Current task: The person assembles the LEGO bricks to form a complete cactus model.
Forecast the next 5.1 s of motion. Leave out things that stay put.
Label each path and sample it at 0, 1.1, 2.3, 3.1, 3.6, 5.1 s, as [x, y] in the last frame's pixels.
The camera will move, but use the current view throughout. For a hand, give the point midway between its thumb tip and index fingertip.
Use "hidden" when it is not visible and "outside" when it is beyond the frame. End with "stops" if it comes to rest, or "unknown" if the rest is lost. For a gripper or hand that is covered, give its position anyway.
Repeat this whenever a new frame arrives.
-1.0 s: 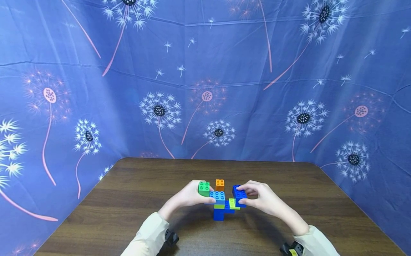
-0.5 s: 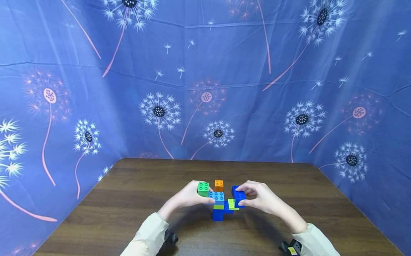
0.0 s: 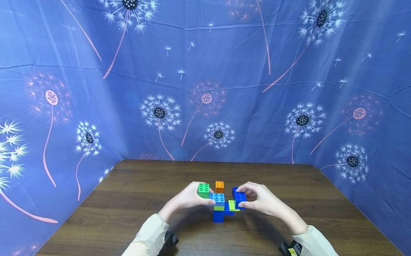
right hand: [242, 201] [249, 200] [245, 190] [238, 190] [240, 191] [243, 194]

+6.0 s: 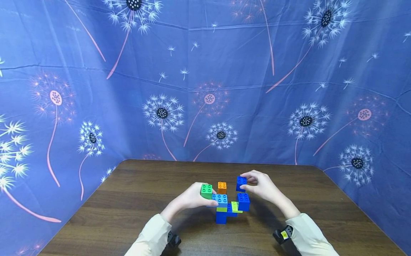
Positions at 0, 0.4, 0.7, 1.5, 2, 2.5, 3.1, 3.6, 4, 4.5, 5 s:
dark blue square brick: [241, 183] [240, 182] [238, 181] [229, 185] [225, 190] [223, 192] stops
right hand: [245, 183] [244, 181] [242, 181] [233, 184] [228, 187] [226, 189] [225, 191] stops

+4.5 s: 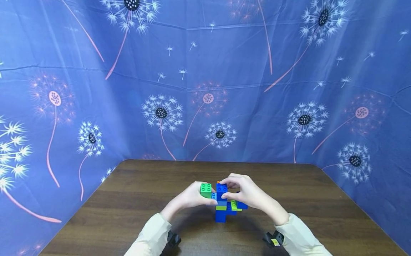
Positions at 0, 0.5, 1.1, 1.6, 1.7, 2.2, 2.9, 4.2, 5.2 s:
right hand: [224, 192] [224, 192] [224, 193] [225, 192] [225, 192] [230, 188] [231, 181] [228, 179] [227, 183]

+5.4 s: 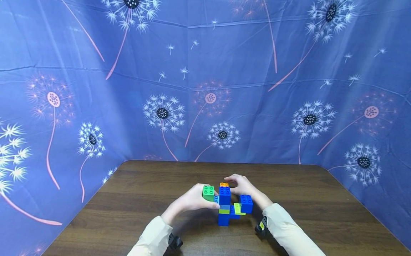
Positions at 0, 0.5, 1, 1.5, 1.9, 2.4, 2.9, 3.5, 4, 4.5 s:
orange square brick: [224, 185] [224, 186] [225, 186] [227, 184] [229, 183] [230, 181] [228, 180] [228, 178] [227, 177] [225, 178]
right hand: [230, 187] [230, 191] [230, 191] [232, 187] [233, 184] [233, 181] [231, 180] [231, 177] stops

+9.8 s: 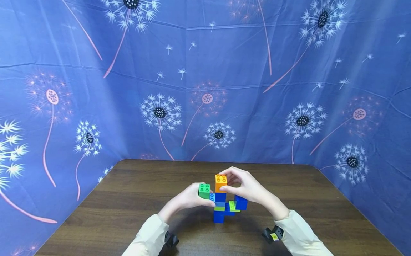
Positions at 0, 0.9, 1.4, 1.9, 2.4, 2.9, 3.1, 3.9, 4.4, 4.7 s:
LEGO cactus assembly: [220, 208] [220, 209] [220, 209] [220, 206] [220, 202] stops
dark blue square brick: [220, 197] [220, 197] [220, 197] [220, 194] [220, 188] [219, 185] [219, 183] [218, 184] [218, 186] [218, 188]
orange square brick: [221, 184] [221, 183] [221, 184] [221, 180] [220, 174] [219, 172] [219, 170] [218, 171] [217, 175] [217, 178]
left hand: [217, 203] [217, 203] [217, 203] [216, 201] [214, 191] [213, 187] [211, 186] [211, 187] [210, 191] [210, 193]

